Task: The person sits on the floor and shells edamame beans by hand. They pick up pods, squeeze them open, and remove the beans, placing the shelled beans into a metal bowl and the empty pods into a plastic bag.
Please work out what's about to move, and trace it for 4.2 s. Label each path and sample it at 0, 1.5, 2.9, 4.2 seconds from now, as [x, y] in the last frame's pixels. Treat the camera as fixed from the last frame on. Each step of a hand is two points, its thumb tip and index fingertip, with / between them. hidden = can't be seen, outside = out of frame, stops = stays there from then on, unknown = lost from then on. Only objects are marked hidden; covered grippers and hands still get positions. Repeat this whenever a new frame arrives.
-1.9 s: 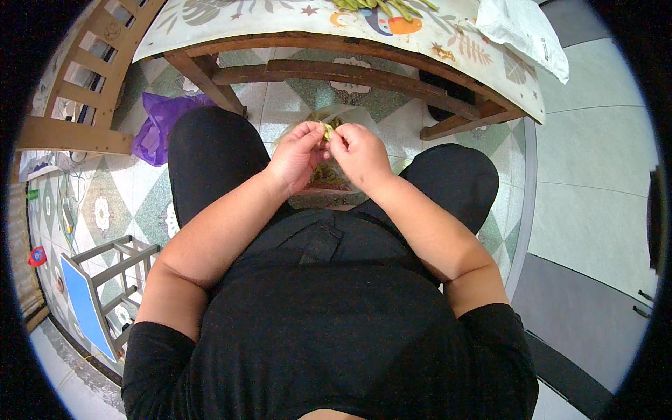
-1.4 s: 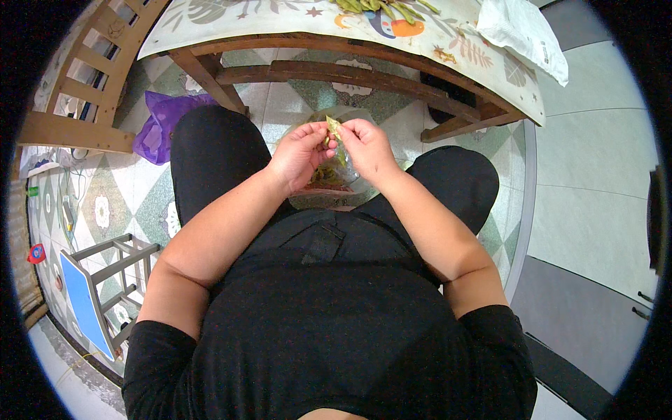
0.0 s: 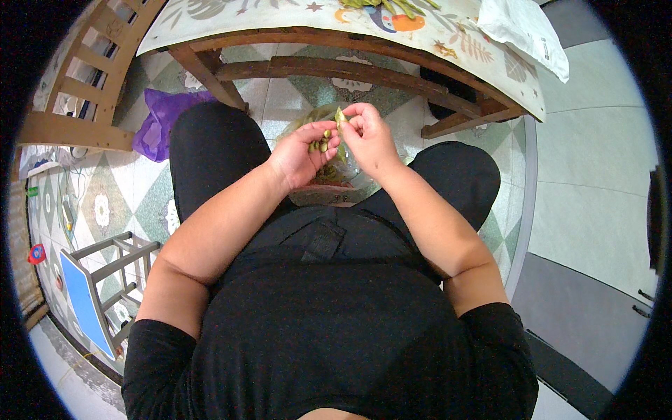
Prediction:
green edamame pod: [340, 119] [339, 120] [336, 137] [337, 133]
left hand: [323, 126]/[334, 126] [338, 130]/[343, 129] [329, 127]/[328, 130] [329, 133]/[334, 128]
right hand: [342, 124]/[345, 117] [344, 124]/[344, 119] [339, 127]/[335, 136] [337, 132]/[341, 141]

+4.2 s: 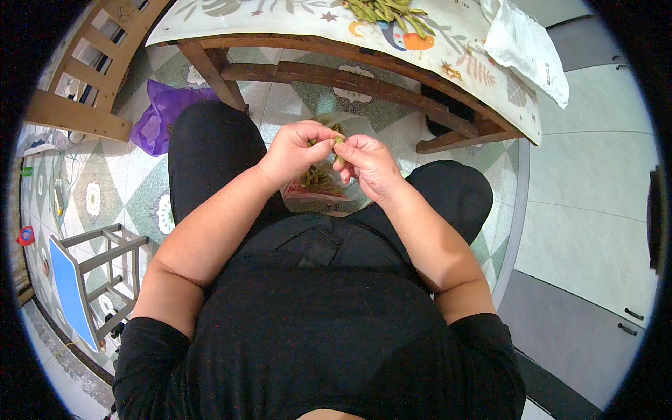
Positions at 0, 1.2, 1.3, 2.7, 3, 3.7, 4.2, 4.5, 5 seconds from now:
green edamame pod: [416, 26] [416, 26] [416, 26] [416, 26] [419, 25] [336, 136] [337, 141] [336, 143] [326, 136]
left hand: [331, 144]/[337, 139] [328, 137]/[327, 140] [328, 137]/[327, 139] [310, 122]/[317, 127] [319, 123]/[329, 128] [326, 125]/[339, 124] [331, 137]/[336, 135] [329, 137]/[329, 138] [327, 136]/[323, 139]
right hand: [340, 143]/[342, 153] [339, 142]/[339, 152] [338, 142]/[338, 153] [379, 108]/[379, 107] [424, 30]/[434, 34] [349, 140]/[347, 145] [343, 139]/[340, 149] [340, 145]/[336, 151] [331, 149]/[328, 153]

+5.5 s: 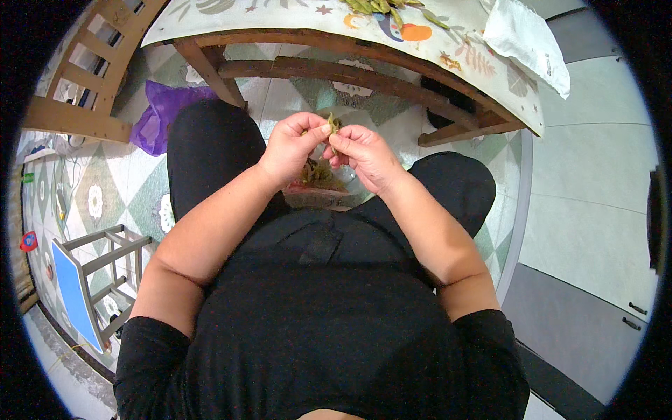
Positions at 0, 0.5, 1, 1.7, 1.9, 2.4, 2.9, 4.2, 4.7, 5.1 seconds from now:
right hand: [335, 137]/[331, 142] [334, 131]/[336, 139] [336, 140]/[339, 140] [338, 136]/[338, 137] [337, 135]/[338, 133] [334, 130]/[333, 131] [337, 125]/[335, 126] [340, 131]/[336, 145] [335, 135]/[333, 141] [326, 137]/[324, 143]

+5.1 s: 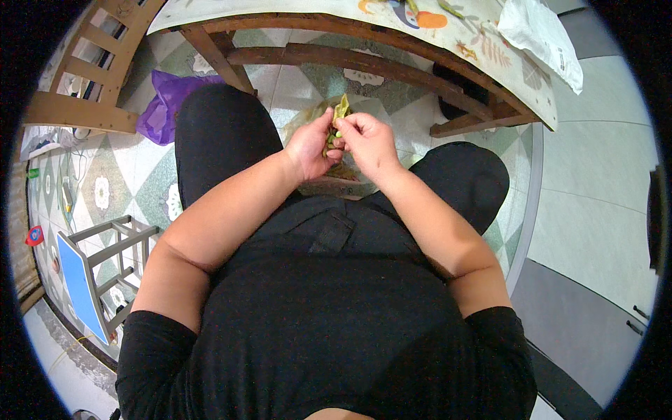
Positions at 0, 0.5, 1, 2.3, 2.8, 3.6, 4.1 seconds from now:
green edamame pod: [413, 5] [413, 5] [411, 2] [346, 116] [342, 117] [336, 115] [345, 117]
left hand: [335, 115]/[343, 124] [327, 104]/[329, 117] [333, 110]/[339, 118] [344, 116]/[345, 116] [334, 111]/[335, 116] [332, 121]/[341, 117] [342, 123]/[342, 124]
right hand: [338, 124]/[337, 129] [372, 113]/[373, 112] [417, 8]/[429, 12] [347, 126]/[346, 132] [350, 116]/[345, 127] [343, 125]/[347, 124] [351, 115]/[347, 119]

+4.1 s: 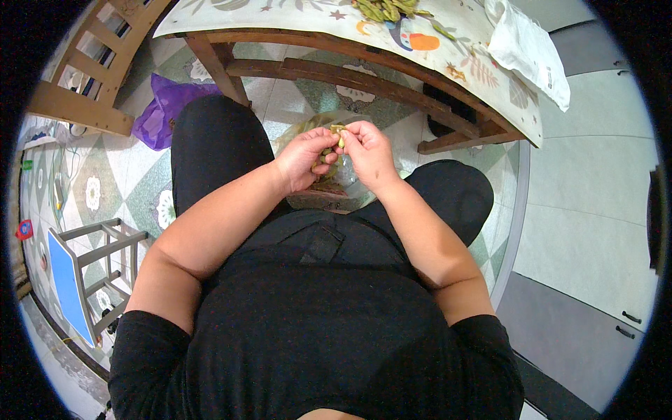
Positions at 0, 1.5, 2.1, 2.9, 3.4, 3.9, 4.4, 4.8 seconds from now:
handful of shelled edamame beans: [324, 154] [314, 153] [318, 154] outside hidden hidden hidden hidden
green edamame pod: hidden hidden hidden hidden hidden hidden outside [349, 110]
left hand: [335, 139]/[335, 140] [328, 134]/[330, 134] [325, 137]/[331, 140] outside outside outside outside [345, 117]/[345, 113]
right hand: [343, 132]/[340, 136] [334, 152]/[339, 151] [339, 142]/[347, 146] [333, 157]/[341, 157] [333, 153]/[338, 152] [325, 148]/[332, 148] [335, 143]/[337, 140] [354, 119]/[351, 115]

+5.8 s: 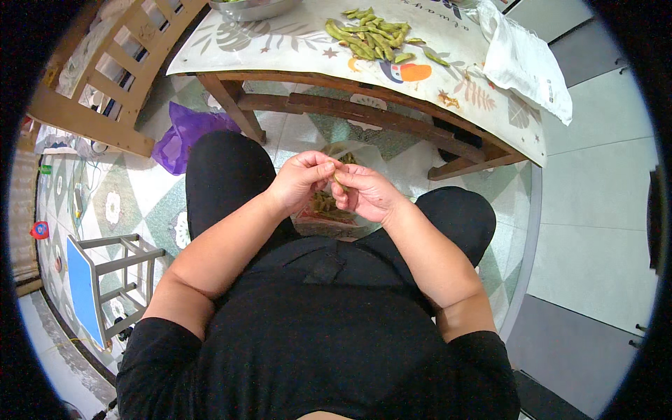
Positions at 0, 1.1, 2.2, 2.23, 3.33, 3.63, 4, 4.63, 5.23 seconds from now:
green edamame pod: [339, 178] [341, 172] [344, 165] [344, 166] hidden hidden hidden hidden hidden
green edamame pod: [404, 58] [404, 58] [404, 58] [404, 58] [404, 58] [404, 58] [404, 58] [396, 47] [335, 165]
left hand: [329, 164]/[335, 166] [333, 158]/[337, 164] [341, 170]/[345, 160] [340, 171]/[345, 161] [313, 149]/[317, 151] [321, 149]/[325, 154] [321, 150]/[327, 156] [318, 150]/[325, 156] [328, 156]/[328, 159]
right hand: [340, 171]/[335, 176] [340, 162]/[337, 173] [351, 165]/[348, 185] [350, 166]/[347, 186] [348, 60]/[353, 56] [351, 47]/[354, 42] [369, 107]/[373, 102] [386, 51]/[394, 49] [344, 166]/[342, 162]

